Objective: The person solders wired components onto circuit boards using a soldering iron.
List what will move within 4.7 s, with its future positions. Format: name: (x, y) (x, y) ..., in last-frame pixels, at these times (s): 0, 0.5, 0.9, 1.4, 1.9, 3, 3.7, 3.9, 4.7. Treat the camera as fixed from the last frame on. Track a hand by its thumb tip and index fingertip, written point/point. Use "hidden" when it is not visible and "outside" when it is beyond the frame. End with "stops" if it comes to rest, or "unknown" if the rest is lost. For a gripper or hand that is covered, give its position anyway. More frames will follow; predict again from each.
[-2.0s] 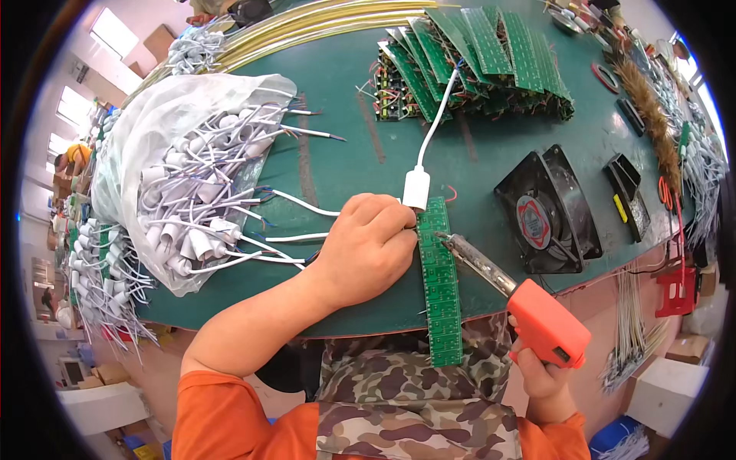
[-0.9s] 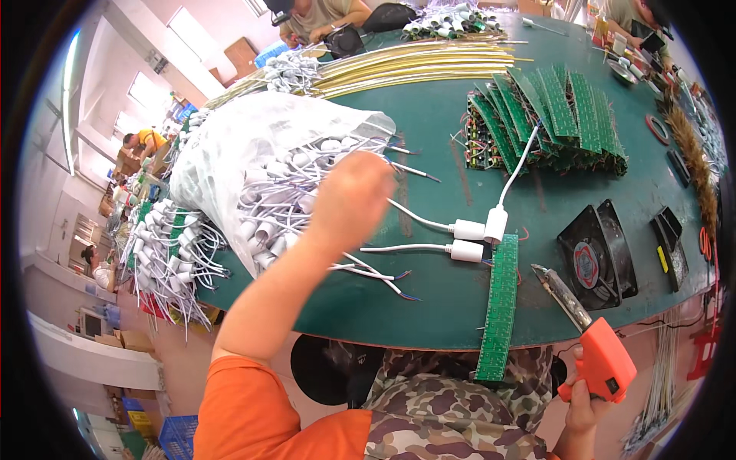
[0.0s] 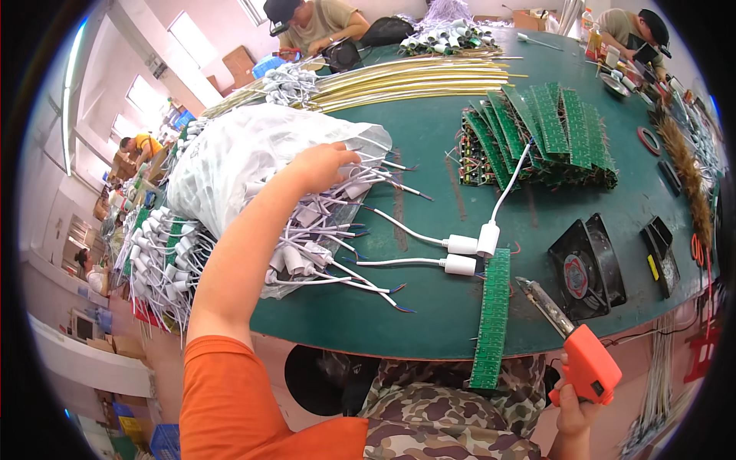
orange soldering gun: (583, 352) (582, 357) (569, 366) (562, 369) (560, 364) (546, 359) (565, 360) (563, 360) (551, 363)
white socket with cable: (343, 164) (329, 103) (441, 286) (449, 278) (449, 282) hidden (459, 284) stops
left hand: (338, 179)/(352, 165) (341, 117)/(331, 96) (438, 295)/(462, 279) (459, 293)/(468, 282) (461, 293)/(469, 286) unknown
right hand: (569, 386)/(578, 360) (566, 393)/(577, 365) (550, 401)/(557, 378) (540, 405)/(552, 383) (541, 399)/(549, 380) (528, 394)/(548, 360) (545, 395)/(554, 368) (544, 394)/(553, 367) (531, 400)/(547, 367)

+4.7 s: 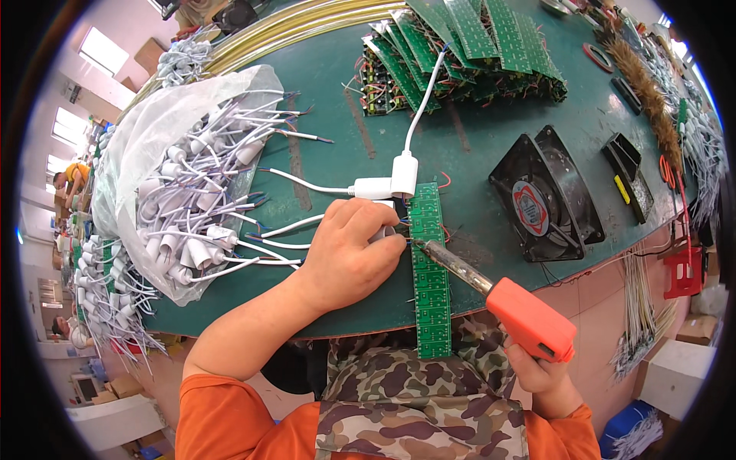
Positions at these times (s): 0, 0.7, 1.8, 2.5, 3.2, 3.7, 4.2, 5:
orange soldering gun: (517, 310) (526, 311) (564, 314) (578, 300) (575, 309) (573, 311) (578, 309) (583, 310)
white socket with cable: (383, 233) (384, 234) (401, 234) (423, 210) stops
white socket with cable: hidden hidden hidden hidden (263, 120) (179, 104) (177, 123) (174, 155)
left hand: (389, 250)/(398, 243) (389, 251)/(398, 244) (380, 248)/(401, 224) (255, 147)/(258, 144) (263, 137)/(261, 104) (190, 102)/(179, 95) unknown
right hand: (502, 355)/(514, 317) (507, 357)/(514, 328) (537, 356)/(539, 345) (560, 338)/(569, 310) (552, 355)/(558, 321) (552, 354)/(555, 327) (556, 351)/(560, 322) (560, 355)/(565, 325)

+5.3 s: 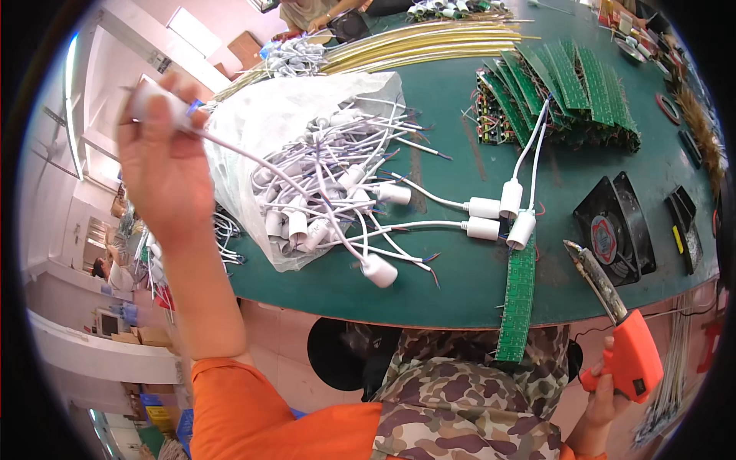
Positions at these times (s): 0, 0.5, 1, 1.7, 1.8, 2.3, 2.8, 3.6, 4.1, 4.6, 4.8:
orange soldering gun: (630, 340) (625, 342) (624, 340) (620, 343) (623, 344) (618, 341) (618, 343) (618, 348) stops
white socket with cable: (161, 106) (325, 106) (277, 90) (323, 132) (323, 132) (323, 132) (354, 127) (417, 135) (474, 270) (469, 295) (462, 252)
white socket with cable: hidden hidden hidden hidden hidden (366, 150) (382, 146) (418, 161) (477, 246) (466, 264) (469, 272)
white socket with cable: (378, 271) (380, 238) (380, 229) (378, 235) (353, 235) (302, 223) stops
left hand: (148, 107)/(147, 79) (346, 117)/(337, 85) (294, 88)/(278, 73) (374, 182)/(367, 161) (347, 169)/(345, 151) (316, 149)/(301, 133) (369, 159)/(371, 131) (428, 169)/(413, 143) (436, 277)/(467, 250) (448, 298)/(473, 289) (452, 270)/(478, 241)
right hand: (608, 376)/(616, 349) (604, 375)/(615, 350) (603, 374)/(616, 349) (598, 379)/(612, 353) (596, 384)/(610, 355) (593, 381)/(606, 352) (595, 382)/(605, 354) (591, 387)/(607, 358) (589, 389)/(602, 363) (589, 389)/(594, 370) (588, 387)/(595, 368)

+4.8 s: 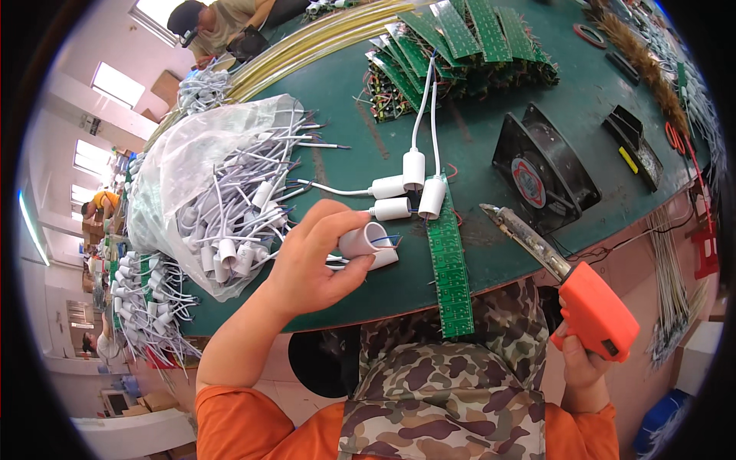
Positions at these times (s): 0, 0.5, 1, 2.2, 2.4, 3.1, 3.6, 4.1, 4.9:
orange soldering gun: (587, 296) (577, 304) (543, 314) (537, 307) (540, 306) (538, 308) (530, 308) (527, 309) (548, 308)
white socket with cable: (362, 240) (390, 245) (400, 234) (406, 237) (406, 237) (403, 234) (403, 236) (403, 238) (398, 237)
left hand: (368, 260)/(378, 225) (396, 251)/(404, 236) (410, 249)/(415, 240) (411, 251)/(416, 243) (411, 253)/(416, 243) (414, 256)/(422, 246) unknown
right hand: (564, 341)/(567, 319) (554, 346)/(557, 334) (526, 355)/(534, 326) (522, 350)/(533, 313) (524, 352)/(536, 316) (523, 352)/(538, 312) (517, 350)/(533, 307) (516, 349)/(531, 307) (529, 356)/(539, 324)

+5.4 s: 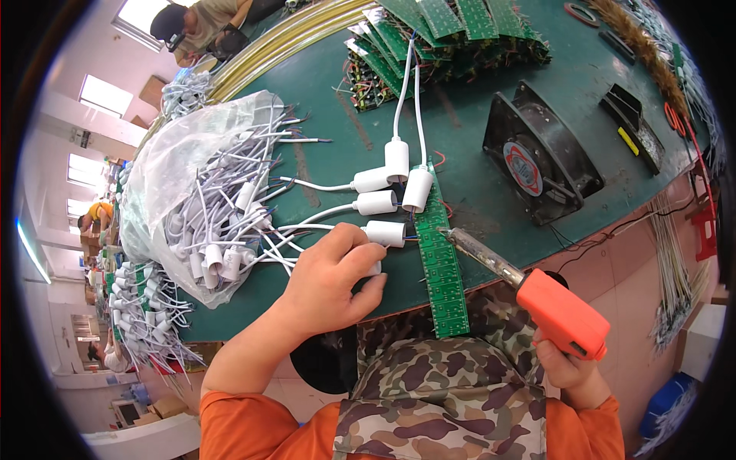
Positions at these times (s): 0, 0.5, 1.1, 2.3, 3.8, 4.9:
orange soldering gun: (547, 302) (549, 303) (540, 311) (544, 310) (531, 312) (536, 313)
white socket with cable: (368, 267) (378, 264) (394, 263) (381, 262) (394, 259) (392, 261)
left hand: (375, 275)/(381, 256) (393, 264)/(401, 257) (406, 271)/(417, 266) (391, 260)/(401, 256) (407, 258)/(421, 251) (405, 261)/(417, 256)

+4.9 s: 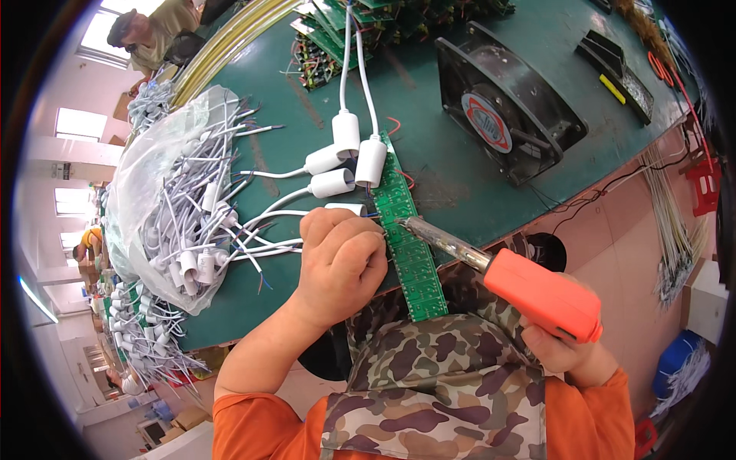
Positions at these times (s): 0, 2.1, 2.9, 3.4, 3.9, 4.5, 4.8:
orange soldering gun: (524, 285) (518, 293) (559, 282) (592, 262) (607, 252) (611, 227) (610, 234)
white socket with cable: (345, 210) (345, 210) (345, 210) hidden hidden (354, 166) (324, 198)
white socket with cable: (357, 244) (355, 243) (360, 249) (352, 222) (385, 194) (381, 172) (352, 187)
left hand: (373, 241)/(379, 235) (375, 246)/(381, 239) (369, 263)/(369, 242) (353, 249)/(362, 235) (385, 219)/(403, 200) (393, 198)/(386, 131) (193, 232)/(196, 213)
right hand: (516, 333)/(528, 282) (513, 332)/(520, 288) (541, 330)/(548, 298) (573, 319)/(574, 285) (588, 306)/(592, 268) (596, 280)/(603, 236) (599, 284)/(603, 247)

